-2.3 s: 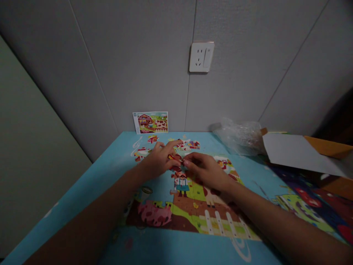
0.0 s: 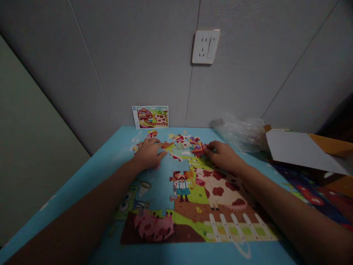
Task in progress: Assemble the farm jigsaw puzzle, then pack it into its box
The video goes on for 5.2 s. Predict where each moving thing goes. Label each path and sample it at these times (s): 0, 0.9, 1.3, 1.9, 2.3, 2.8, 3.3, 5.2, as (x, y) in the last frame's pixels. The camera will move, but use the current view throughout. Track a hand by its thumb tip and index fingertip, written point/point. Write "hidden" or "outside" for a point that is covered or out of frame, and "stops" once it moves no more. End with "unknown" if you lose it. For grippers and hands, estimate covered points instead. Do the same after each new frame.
red puzzle piece with purple spot: (197, 149) (212, 139) (206, 147) (204, 146) (203, 140) (197, 143) (190, 154) (171, 148)
white and red puzzle piece: (142, 146) (142, 146) (142, 141) (142, 134) (155, 142) (157, 141) (187, 151) (170, 144)
right hand: (204, 148)/(206, 154) (214, 137)/(210, 135) (207, 147)/(203, 137) (207, 148)/(201, 135) (205, 143)/(205, 138) (197, 146)/(202, 153) (187, 157)/(189, 160) (227, 144)/(220, 133)

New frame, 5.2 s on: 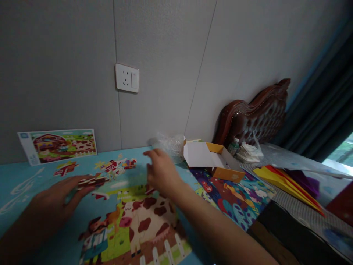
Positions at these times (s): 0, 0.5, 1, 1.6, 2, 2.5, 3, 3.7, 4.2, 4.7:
red puzzle piece with purple spot: (93, 183) (90, 179) (87, 178) (55, 172) (83, 177) (102, 187) (102, 197) hidden hidden hidden
white and red puzzle piece: (88, 180) (85, 176) (83, 176) (50, 168) (73, 172) (91, 183) (102, 189) hidden hidden hidden
red striped puzzle piece: (8, 215) (8, 215) (8, 215) (8, 215) (8, 215) (8, 215) (8, 215) (48, 200) (63, 195) (93, 197)
yellow-green puzzle piece: outside outside outside outside outside outside outside outside outside (5, 246)
orange cardboard box with white lid: (217, 160) (225, 152) (246, 158) (222, 166) (211, 169) stops
left hand: (90, 185)/(92, 178) (86, 183)/(86, 177) (84, 180)/(85, 177) (51, 176)/(52, 169) (73, 176)/(69, 179) (82, 181)/(81, 194) (95, 187)/(90, 203) unknown
right hand: (151, 165)/(146, 155) (234, 182)/(227, 178) (234, 185)/(225, 180) (225, 178)/(220, 176) (121, 180)/(124, 176) (114, 181)/(121, 189) (108, 193)/(120, 197) (122, 177)/(127, 183) (119, 177)/(124, 185) (105, 194)/(116, 196)

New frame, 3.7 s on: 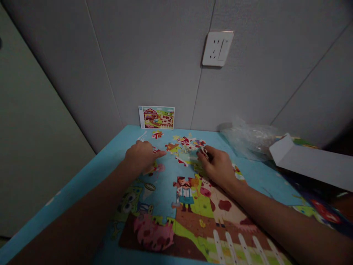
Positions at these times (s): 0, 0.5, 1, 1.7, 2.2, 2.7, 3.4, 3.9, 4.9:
red striped puzzle piece: (159, 151) (160, 151) (188, 160) (197, 151) hidden hidden hidden hidden hidden
yellow-green puzzle piece: (150, 170) (150, 170) (151, 169) (153, 168) (181, 166) (205, 148) hidden hidden hidden
red and yellow barn puzzle piece: (157, 135) (157, 135) (157, 135) (157, 135) (157, 135) (157, 135) (155, 136) (197, 159) (184, 164)
right hand: (202, 153)/(205, 160) (200, 152)/(202, 160) (192, 161)/(197, 167) (196, 153)/(201, 161) (186, 172)/(192, 169) (202, 146)/(208, 157) (205, 148)/(211, 142) (196, 163)/(191, 154) (191, 167)/(189, 164)

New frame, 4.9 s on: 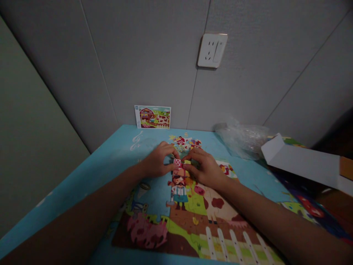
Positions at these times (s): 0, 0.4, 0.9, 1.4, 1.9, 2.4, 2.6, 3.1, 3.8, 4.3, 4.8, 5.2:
red puzzle piece with purple spot: hidden hidden hidden hidden hidden (198, 153) (195, 150) (185, 157) (184, 153) (173, 158) (163, 148) (164, 166)
left hand: (178, 166)/(178, 162) (176, 170)/(179, 158) (178, 171)/(179, 163) (178, 173)/(176, 165) (178, 172)/(181, 155) (175, 162)/(175, 150) (173, 158)/(173, 150) (181, 155)/(184, 152) (180, 159)/(174, 160) (174, 152)/(172, 158) (162, 143)/(161, 150) (167, 158)/(159, 164)
right hand: (184, 166)/(183, 163) (185, 167)/(186, 153) (187, 168)/(184, 169) (191, 165)/(189, 168) (196, 153)/(202, 142) (196, 156)/(200, 142) (195, 154)/(198, 143) (192, 161)/(188, 162) (191, 158)/(194, 166) (187, 161)/(192, 169) (174, 209)/(168, 197) (178, 210)/(174, 206)

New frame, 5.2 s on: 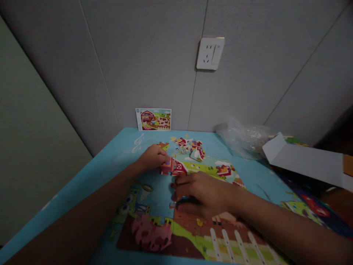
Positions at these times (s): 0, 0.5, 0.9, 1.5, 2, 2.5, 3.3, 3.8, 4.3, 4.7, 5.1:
red puzzle piece with purple spot: (167, 166) (168, 170) (165, 171) (167, 171) (169, 169) (166, 170) (167, 171) (168, 153) (167, 167) (166, 183) (167, 181)
left hand: (170, 159)/(162, 165) (170, 163)/(161, 166) (170, 154)/(169, 155) (173, 165)/(173, 166) (174, 164)/(174, 165) (172, 153)/(170, 156) (174, 168)/(171, 163) (173, 153)/(172, 150) unknown
right hand: (182, 210)/(177, 206) (182, 195)/(183, 199) (181, 178)/(181, 159) (181, 181)/(178, 180) (181, 183)/(178, 184) (181, 183)/(177, 181) (182, 180)/(178, 179) (182, 178)/(177, 176) (198, 158)/(199, 145) (196, 161)/(191, 156) (190, 171)/(183, 168)

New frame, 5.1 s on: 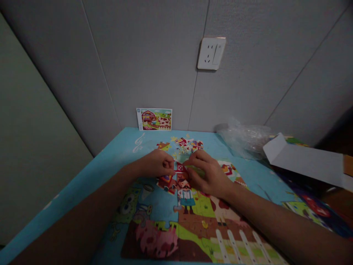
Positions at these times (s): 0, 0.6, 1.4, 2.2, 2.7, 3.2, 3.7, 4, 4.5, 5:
white and red puzzle piece: (197, 154) (197, 154) (197, 154) (197, 154) (196, 154) (194, 153) (195, 154) (195, 153) (192, 152) (172, 152)
left hand: (174, 174)/(170, 176) (173, 180)/(170, 179) (175, 178)/(168, 169) (174, 188)/(173, 185) (176, 167)/(168, 168) (173, 157)/(171, 161) (170, 153)/(167, 158) (170, 154)/(169, 158) (174, 156)/(176, 158) (171, 149)/(174, 150)
right hand: (190, 171)/(183, 169) (186, 187)/(186, 193) (186, 188)/(181, 192) (188, 198)/(177, 204) (199, 157)/(200, 145) (198, 158)/(199, 156) (197, 156)/(197, 152) (196, 157)/(199, 148) (198, 156)/(197, 146) (196, 157)/(191, 153)

